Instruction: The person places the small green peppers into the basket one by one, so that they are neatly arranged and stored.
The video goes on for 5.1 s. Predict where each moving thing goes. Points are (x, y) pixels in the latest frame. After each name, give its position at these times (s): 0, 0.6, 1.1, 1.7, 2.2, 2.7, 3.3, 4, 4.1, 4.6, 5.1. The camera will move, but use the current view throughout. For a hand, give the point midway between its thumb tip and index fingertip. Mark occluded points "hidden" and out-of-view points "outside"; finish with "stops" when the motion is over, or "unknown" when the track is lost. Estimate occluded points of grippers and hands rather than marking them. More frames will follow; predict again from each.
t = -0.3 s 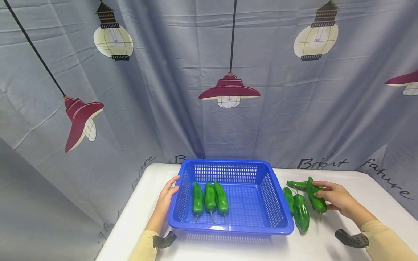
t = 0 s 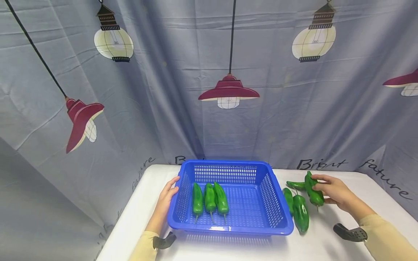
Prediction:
small green pepper: (314, 190) (293, 180) (271, 175) (244, 177) (236, 183) (230, 189) (230, 195) (230, 199) stops
right hand: (318, 182) (298, 173) (274, 168) (246, 172) (238, 178) (232, 185) (232, 190) (231, 192) (231, 192) (233, 188) (279, 163)

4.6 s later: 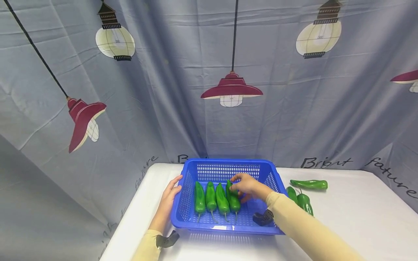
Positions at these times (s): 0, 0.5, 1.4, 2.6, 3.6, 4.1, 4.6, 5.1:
small green pepper: (306, 207) (306, 207) (306, 207) (307, 213) (307, 213) (312, 195) (294, 179) (266, 178)
right hand: (235, 186) (283, 162) (320, 196) (308, 200) (310, 199) (316, 183) (297, 167) (268, 165)

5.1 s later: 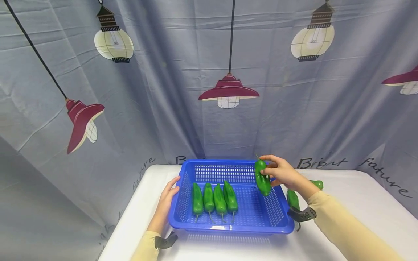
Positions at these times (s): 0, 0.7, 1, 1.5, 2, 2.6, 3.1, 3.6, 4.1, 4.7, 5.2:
small green pepper: (263, 178) (245, 188) (243, 193) (242, 198) (240, 203) stops
right hand: (265, 166) (246, 178) (244, 183) (243, 188) (242, 193) (242, 193) (249, 184) (281, 168) (304, 181) (309, 191) (305, 194)

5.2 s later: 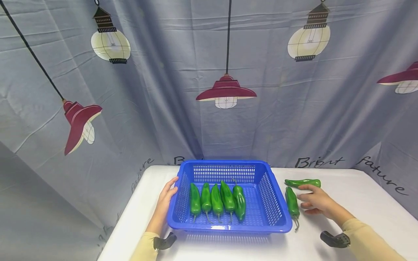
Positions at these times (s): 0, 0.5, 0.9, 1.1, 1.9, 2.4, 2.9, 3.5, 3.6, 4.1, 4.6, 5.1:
small green pepper: (292, 202) (292, 202) (290, 201) (288, 201) (287, 199) (287, 195) (291, 183) (274, 176) (271, 176) (252, 181) (246, 189) (248, 193)
right hand: (303, 193) (297, 192) (292, 193) (290, 192) (289, 191) (291, 186) (295, 174) (277, 168) (273, 168) (254, 174) (248, 181) (249, 185)

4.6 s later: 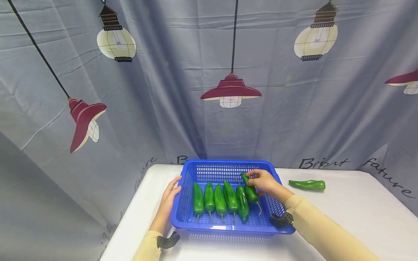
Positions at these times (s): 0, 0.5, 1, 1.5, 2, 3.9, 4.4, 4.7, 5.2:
small green pepper: (250, 189) (252, 193) (252, 195) stops
small green pepper: (308, 185) (308, 185) (308, 185) (308, 185) (308, 185) (309, 185) (309, 190) (309, 192) (308, 193)
right hand: (252, 181) (253, 185) (253, 187) (253, 184) (257, 174) (325, 181) unknown

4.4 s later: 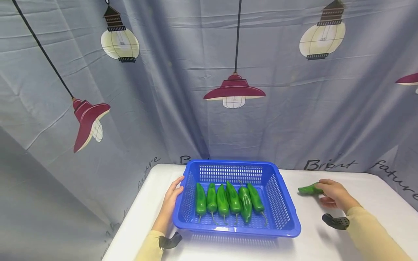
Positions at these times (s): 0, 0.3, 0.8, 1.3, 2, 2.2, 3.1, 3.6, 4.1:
small green pepper: (313, 192) (313, 195) (313, 196) (310, 190) (295, 177) (286, 175) (260, 183) (254, 189) (255, 188)

